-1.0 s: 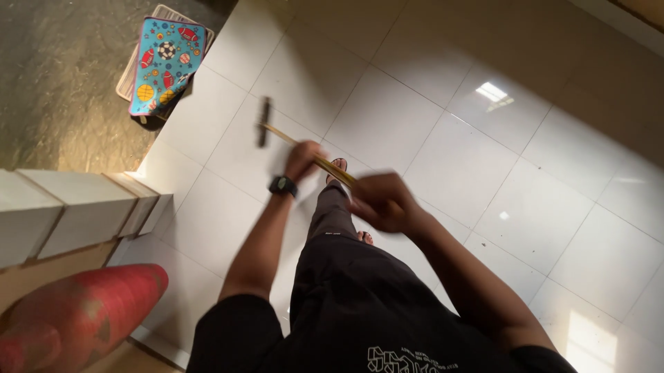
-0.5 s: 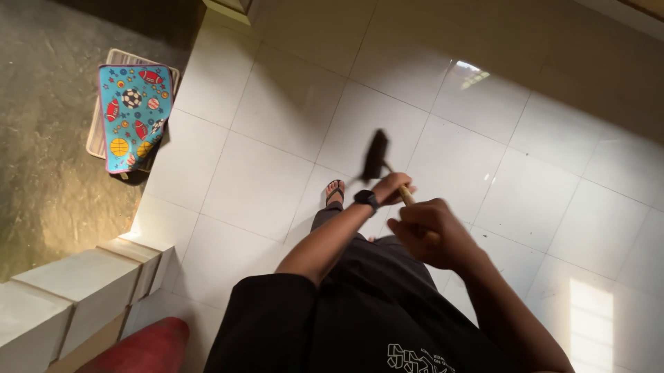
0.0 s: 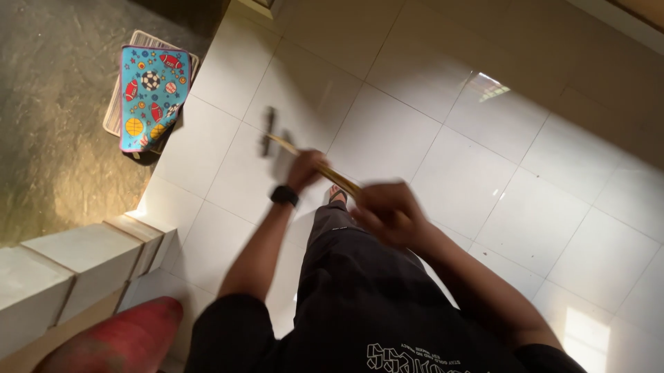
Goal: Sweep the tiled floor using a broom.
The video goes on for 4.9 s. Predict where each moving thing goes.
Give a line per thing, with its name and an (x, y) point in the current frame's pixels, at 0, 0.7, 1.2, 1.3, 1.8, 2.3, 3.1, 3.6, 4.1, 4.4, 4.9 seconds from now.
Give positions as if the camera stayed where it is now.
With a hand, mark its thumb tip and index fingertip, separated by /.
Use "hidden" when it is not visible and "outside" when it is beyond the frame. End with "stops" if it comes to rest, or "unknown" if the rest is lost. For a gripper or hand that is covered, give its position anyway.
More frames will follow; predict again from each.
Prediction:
broom with yellow handle and dark bristles: (307, 161) (449, 186) (345, 153) (386, 159) (442, 181) (396, 162) (338, 153) (452, 185) (341, 153) (411, 171) (434, 195)
left hand: (332, 165)/(323, 168) (459, 197)/(442, 196) (356, 156)/(345, 157) (393, 170)/(387, 167) (414, 175)/(404, 179) (401, 172)/(394, 170) (342, 157)/(336, 158) (452, 199)/(448, 201) (343, 158)/(341, 158) (409, 177)/(409, 174) (430, 206)/(417, 206)
right hand: (352, 209)/(366, 217) (451, 232)/(476, 249) (397, 195)/(415, 203) (426, 199)/(445, 214) (467, 231)/(496, 241) (439, 219)/(455, 230) (400, 202)/(417, 210) (435, 224)/(459, 235) (410, 197)/(426, 207) (446, 217)/(455, 226) (427, 267)/(450, 277)

